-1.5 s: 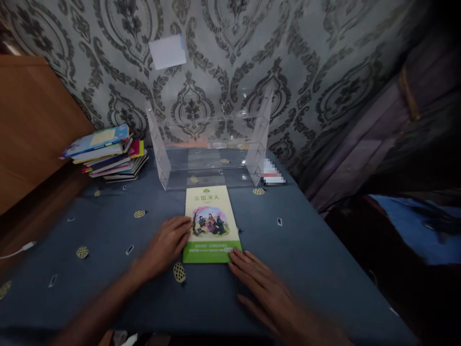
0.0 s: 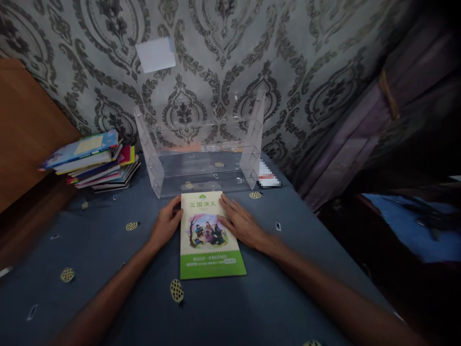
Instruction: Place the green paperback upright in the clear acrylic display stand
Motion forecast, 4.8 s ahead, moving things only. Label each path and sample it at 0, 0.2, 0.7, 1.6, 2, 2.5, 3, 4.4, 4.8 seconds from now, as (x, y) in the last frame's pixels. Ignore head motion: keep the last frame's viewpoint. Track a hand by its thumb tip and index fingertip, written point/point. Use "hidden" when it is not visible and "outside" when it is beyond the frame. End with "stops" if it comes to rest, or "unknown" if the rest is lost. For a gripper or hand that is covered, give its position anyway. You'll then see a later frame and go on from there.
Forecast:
green and cream paperback: (209, 232) (211, 233) (213, 230) (205, 216) (205, 215) (204, 209) (205, 208) (212, 218) (210, 255)
left hand: (184, 210)/(184, 196) (188, 209)/(188, 201) (190, 206)/(191, 199) (176, 179)/(178, 177) (177, 177)/(179, 176) (178, 173)/(183, 170) (180, 173)/(185, 170) unknown
right hand: (217, 217)/(216, 200) (218, 217)/(216, 198) (220, 209)/(216, 195) (228, 191)/(214, 187) (230, 182)/(214, 187) (228, 178)/(216, 187) (226, 177)/(216, 189) (233, 226)/(218, 213) (236, 269)/(219, 245)

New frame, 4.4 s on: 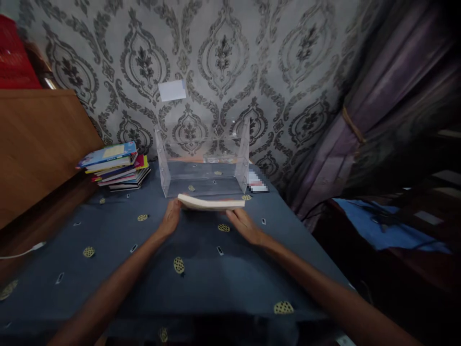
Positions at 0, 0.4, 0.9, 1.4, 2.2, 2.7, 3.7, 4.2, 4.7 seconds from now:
green and cream paperback: (210, 204) (208, 232) (205, 244) (206, 246) (204, 243) (204, 243) (204, 243) (203, 244) (201, 245)
right hand: (225, 209)/(215, 205) (228, 247)/(215, 227) (230, 265)/(212, 239) (223, 262)/(212, 240) (233, 228)/(223, 226) (232, 234)/(222, 231) (232, 241)/(222, 239) (216, 246)/(209, 229) (213, 223)/(207, 209)

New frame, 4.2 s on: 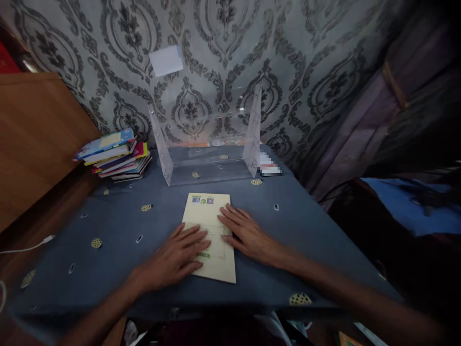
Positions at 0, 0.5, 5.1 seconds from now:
green and cream paperback: (209, 234) (207, 234) (205, 167)
left hand: (199, 265)/(212, 245) (201, 214)/(204, 199) (184, 156)/(190, 161)
right hand: (224, 235)/(216, 218) (220, 211)/(212, 197) (225, 162)/(226, 163)

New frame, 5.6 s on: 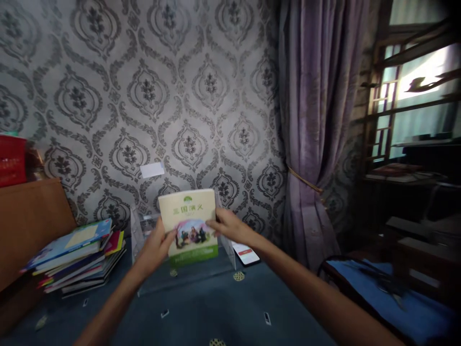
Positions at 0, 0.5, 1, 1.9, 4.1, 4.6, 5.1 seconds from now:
green and cream paperback: (189, 227) (195, 169) (193, 172) (197, 181) stops
glossy blue book: (71, 244) (71, 244) (71, 244) (71, 244) (71, 244) (73, 238) (65, 258)
left hand: (178, 228)/(173, 217) (179, 177)/(180, 164) (181, 177)/(181, 165) (185, 178)/(190, 182) (97, 293)/(111, 291) (110, 233)/(102, 230) (78, 275)/(85, 260)
right hand: (206, 221)/(206, 222) (209, 170)/(210, 165) (206, 169)/(206, 162) (210, 183)/(210, 181) unknown

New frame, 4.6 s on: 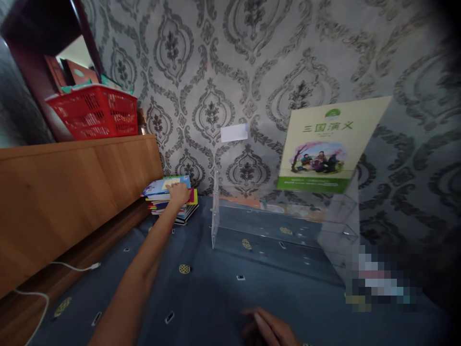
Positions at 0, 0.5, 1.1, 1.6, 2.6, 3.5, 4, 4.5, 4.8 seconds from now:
glossy blue book: (167, 186) (164, 200) (184, 277) outside outside outside outside outside outside
left hand: (191, 190)/(184, 186) (172, 216)/(175, 206) (191, 326)/(195, 301) outside outside (270, 298)/(268, 285) (308, 340)/(280, 301) (288, 328)/(278, 305) (282, 309)/(281, 310)

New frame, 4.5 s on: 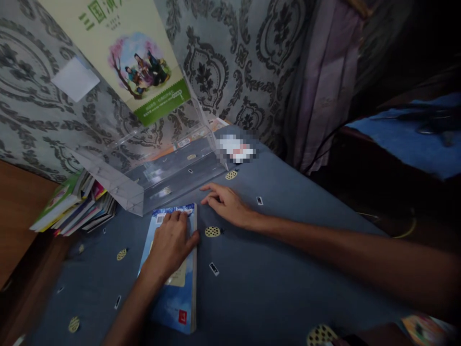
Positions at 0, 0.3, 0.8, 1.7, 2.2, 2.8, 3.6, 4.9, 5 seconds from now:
glossy blue book: (171, 264) (167, 266) (165, 266) (161, 265) (165, 267) (165, 268) (164, 268) (170, 265) (168, 264)
left hand: (193, 229)/(189, 218) (181, 223)/(188, 221) (193, 229)/(190, 225) (184, 226)/(187, 217) (183, 225)/(191, 221) (183, 225)/(191, 223) (181, 225)/(189, 232) (153, 245)/(154, 231) (149, 251)/(151, 237)
right hand: (209, 199)/(198, 191) (209, 201)/(197, 193) (208, 201)/(195, 195) (205, 212)/(189, 195) (205, 212)/(188, 193) (205, 212)/(188, 192) (206, 213)/(187, 192) (196, 221)/(184, 210) (190, 222)/(179, 210)

